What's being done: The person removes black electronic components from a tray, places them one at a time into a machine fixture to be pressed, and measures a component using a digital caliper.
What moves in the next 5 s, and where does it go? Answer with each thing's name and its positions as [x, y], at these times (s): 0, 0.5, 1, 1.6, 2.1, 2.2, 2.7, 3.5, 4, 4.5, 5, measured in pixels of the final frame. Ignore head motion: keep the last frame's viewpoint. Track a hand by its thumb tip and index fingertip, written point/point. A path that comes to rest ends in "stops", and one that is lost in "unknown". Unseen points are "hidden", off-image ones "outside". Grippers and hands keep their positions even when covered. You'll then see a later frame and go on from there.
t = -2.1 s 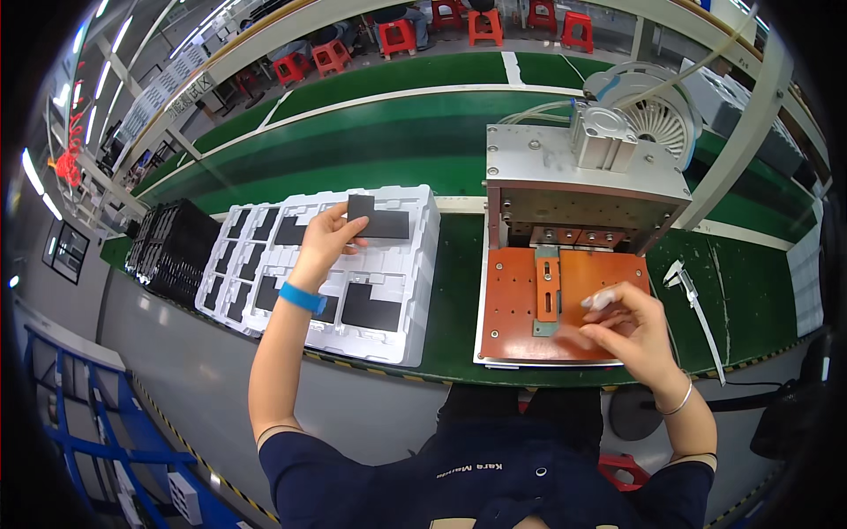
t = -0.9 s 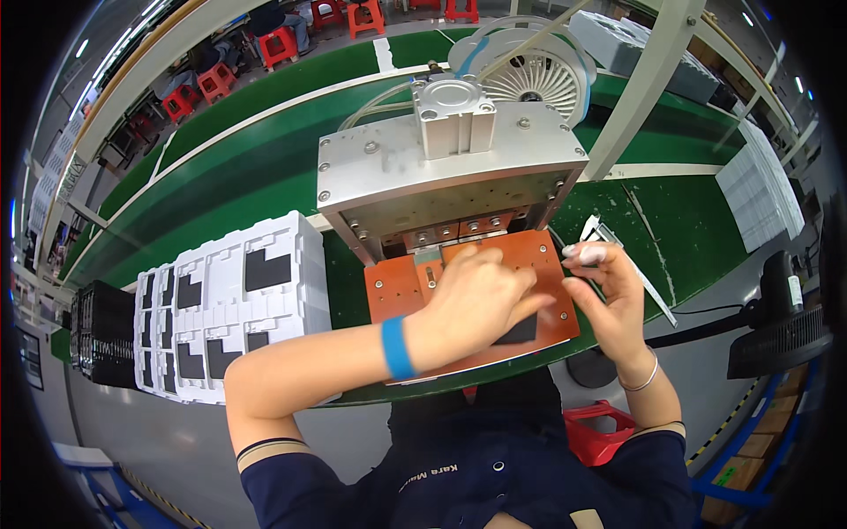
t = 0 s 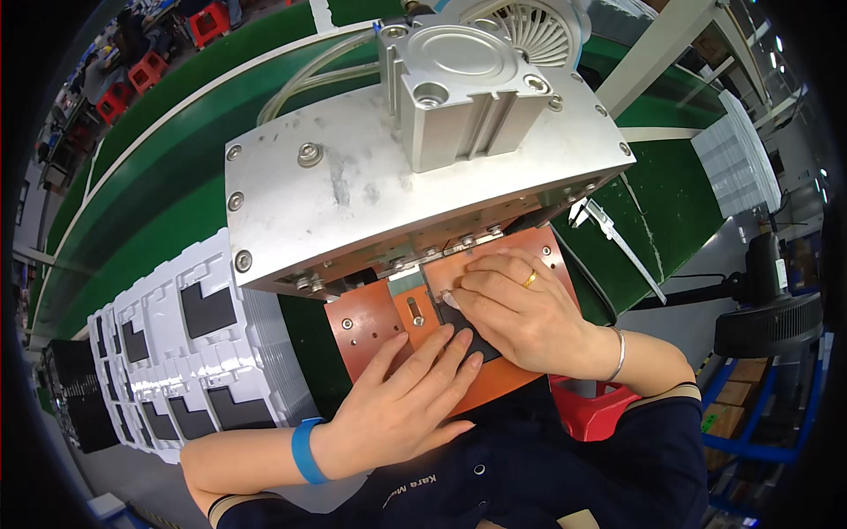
black L-shaped battery: [474, 333] [475, 328] [465, 296] [471, 317] [475, 322] [475, 321] [477, 325] [469, 335] [169, 315] [165, 332] [165, 332]
black L-shaped battery: [191, 421] [191, 421] [191, 421] [191, 421] [191, 421] [191, 421] [191, 421] [191, 421] [191, 421] [205, 427] [318, 406]
left hand: [465, 424]/[472, 363] [460, 426]/[467, 362] [456, 407]/[456, 327] [461, 413]/[461, 341] [456, 415]/[460, 344] [456, 415]/[460, 344] [456, 412]/[459, 346] [454, 368]/[439, 332] [155, 321]/[144, 305] [202, 386]/[195, 394] [333, 389]/[279, 398]
right hand: [472, 314]/[456, 292] [481, 313]/[465, 278] [497, 328]/[490, 293] [502, 335]/[495, 304] [499, 335]/[500, 309] [499, 334]/[499, 308] [499, 335]/[502, 309] [486, 368]/[500, 319] outside outside [669, 523]/outside

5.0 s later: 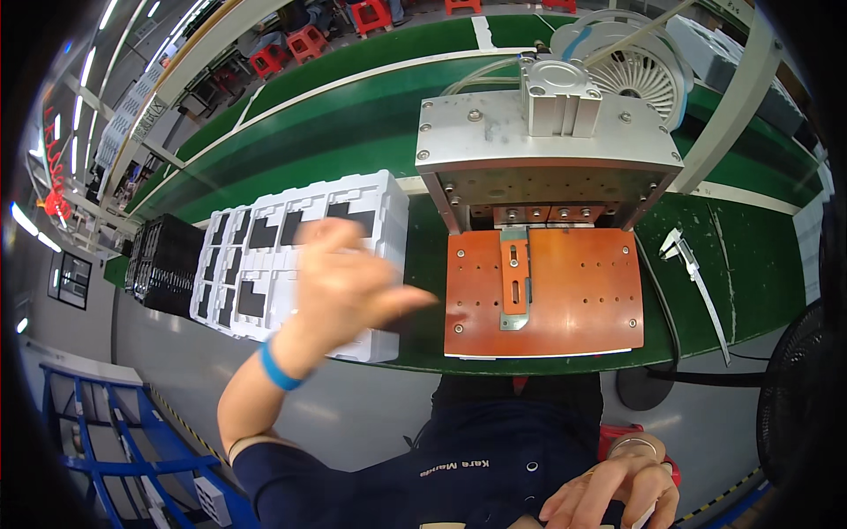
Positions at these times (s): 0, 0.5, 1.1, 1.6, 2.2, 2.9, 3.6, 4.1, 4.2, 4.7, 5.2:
black L-shaped battery: [404, 315] [583, 300] [548, 298] [554, 295] [554, 300] [553, 285] hidden hidden hidden [553, 300] [567, 282]
left hand: [422, 297]/[377, 289] [568, 306]/[570, 286] [515, 390]/[544, 325] [516, 397]/[544, 329] [514, 403]/[542, 327] [517, 377]/[540, 308] [505, 386]/[531, 327] [509, 384]/[536, 322] [512, 381]/[538, 321] [515, 373]/[538, 317] [511, 309]/[520, 254]
right hand: outside [591, 373]/[619, 333] [555, 292]/[552, 269] [574, 285]/[567, 257] [574, 336]/[575, 295] [571, 310]/[572, 280] [568, 310]/[570, 283] [569, 303]/[576, 280] [570, 300]/[577, 279] [568, 310]/[580, 290] [582, 303]/[590, 273]

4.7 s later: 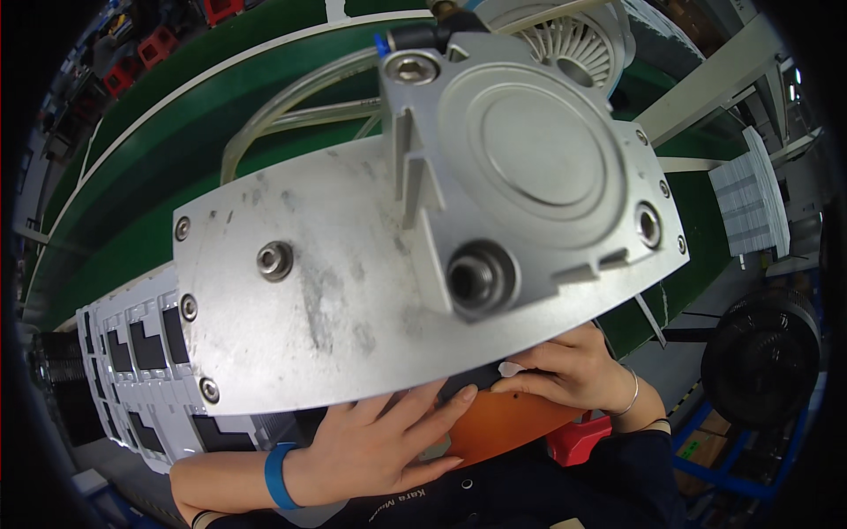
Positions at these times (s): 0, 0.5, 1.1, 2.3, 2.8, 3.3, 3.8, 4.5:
black L-shaped battery: [476, 377] [494, 361] [172, 433] [176, 439] stops
black L-shaped battery: [222, 438] [222, 438] [222, 438] [510, 381] [477, 396] [475, 397] [477, 394] [482, 401]
black L-shaped battery: [146, 435] [146, 435] [146, 435] [189, 374] [182, 386] stops
left hand: [453, 463]/[462, 401] [433, 428]/[431, 374] [155, 412]/[142, 392] [198, 321]/[187, 332] [456, 469]/[475, 416] stops
right hand: [500, 394]/[511, 370] [516, 384]/[524, 352] [291, 466]/[271, 445] [533, 378]/[531, 352] [478, 382]/[467, 365] [492, 380]/[478, 356] [494, 367]/[482, 345] [487, 378]/[458, 366]

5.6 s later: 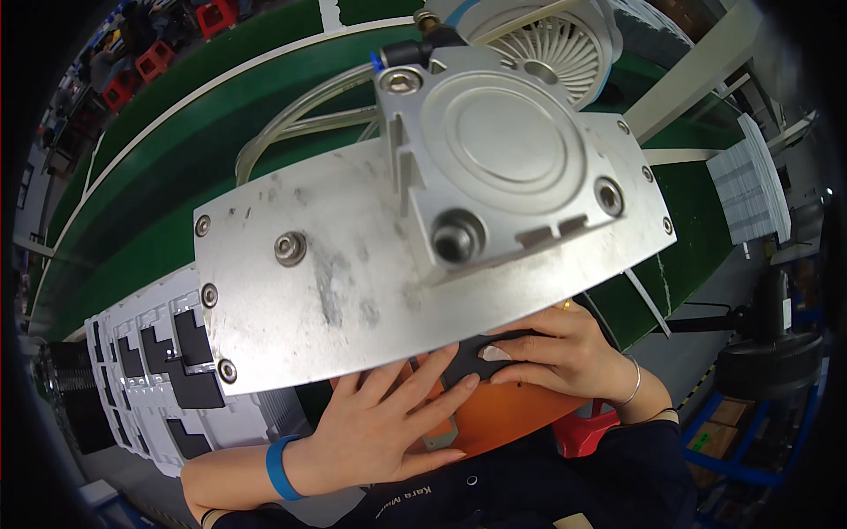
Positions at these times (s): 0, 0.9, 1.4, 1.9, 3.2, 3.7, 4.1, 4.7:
black L-shaped battery: [470, 360] [481, 376] [479, 372] [468, 347] [160, 437] stops
black L-shaped battery: [196, 387] [196, 387] [196, 387] [196, 387] [191, 384] [408, 435] [497, 398] [474, 389]
left hand: [461, 456]/[466, 388] [457, 460]/[465, 395] [456, 455]/[465, 393] [456, 443]/[468, 381] [156, 421]/[146, 409] [149, 445]/[133, 428] [346, 463]/[330, 428] [460, 468]/[471, 413]
right hand: [501, 385]/[494, 354] [502, 385]/[498, 361] [502, 385]/[501, 362] [498, 375]/[502, 353] [226, 387]/[206, 367] [458, 417]/[435, 394] [509, 393]/[497, 361] [478, 367]/[459, 340]

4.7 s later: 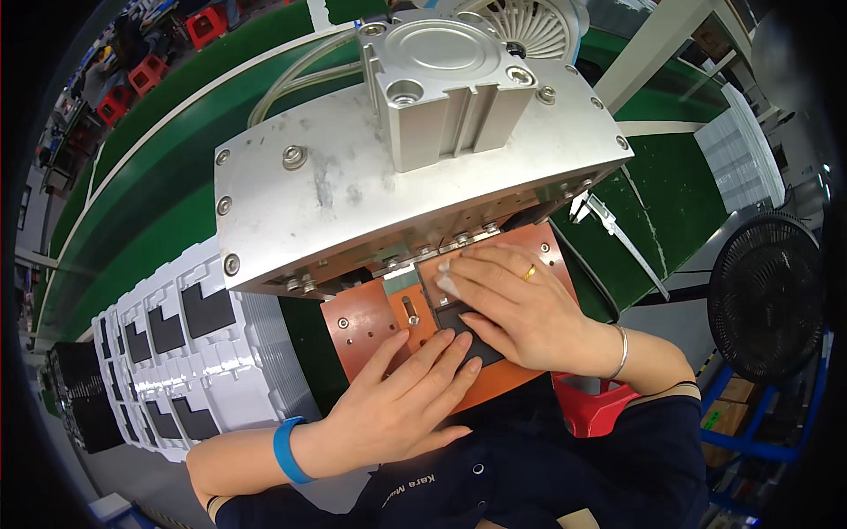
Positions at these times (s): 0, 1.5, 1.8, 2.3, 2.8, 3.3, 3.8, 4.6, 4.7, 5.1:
black L-shaped battery: [470, 335] [466, 320] [471, 322] [478, 327] [475, 324] [463, 299] [482, 352] [430, 319] [430, 321] [428, 328]
digital caliper: [603, 216] [603, 216] [603, 216] [603, 216] [603, 216] [603, 216] [603, 216] [619, 215] [629, 224] [568, 302]
left hand: [464, 429]/[471, 366] [454, 420]/[456, 349] [451, 426]/[457, 356] [456, 418]/[464, 354] [454, 411]/[463, 351] [454, 405]/[462, 339] [434, 347]/[456, 371] [469, 339]/[465, 317] [465, 345]/[461, 325] [463, 349]/[464, 332]
right hand: [473, 320]/[453, 291] [498, 337]/[489, 305] [499, 340]/[493, 307] [496, 336]/[493, 306] [496, 337]/[497, 308] [496, 328]/[501, 305] [517, 366]/[531, 348] [629, 248]/[636, 223] [632, 259]/[641, 224] [577, 322]/[600, 278]

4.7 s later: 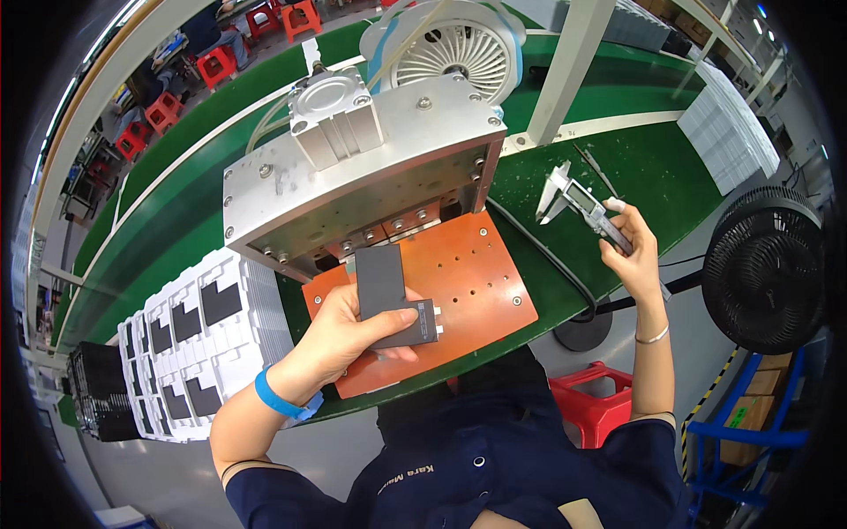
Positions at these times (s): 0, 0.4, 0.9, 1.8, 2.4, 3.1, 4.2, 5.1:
black L-shaped battery: [389, 300] [388, 306] [386, 307] [385, 305] [385, 304] [226, 361] [246, 384] [246, 384]
digital caliper: [586, 208] [495, 269] [487, 270] [493, 280] [485, 284] [588, 212] [567, 213] [571, 211]
left hand: [410, 313]/[414, 302] [408, 316]/[415, 307] [408, 319]/[418, 311] [407, 318]/[417, 310] [407, 318]/[413, 307] [221, 379]/[221, 352] unknown
right hand: [598, 243]/[602, 208] [519, 294]/[529, 247] [516, 294]/[521, 246] [517, 308]/[527, 258] [514, 310]/[520, 261] [595, 233]/[602, 208] [574, 222]/[585, 203] [576, 220]/[588, 204]

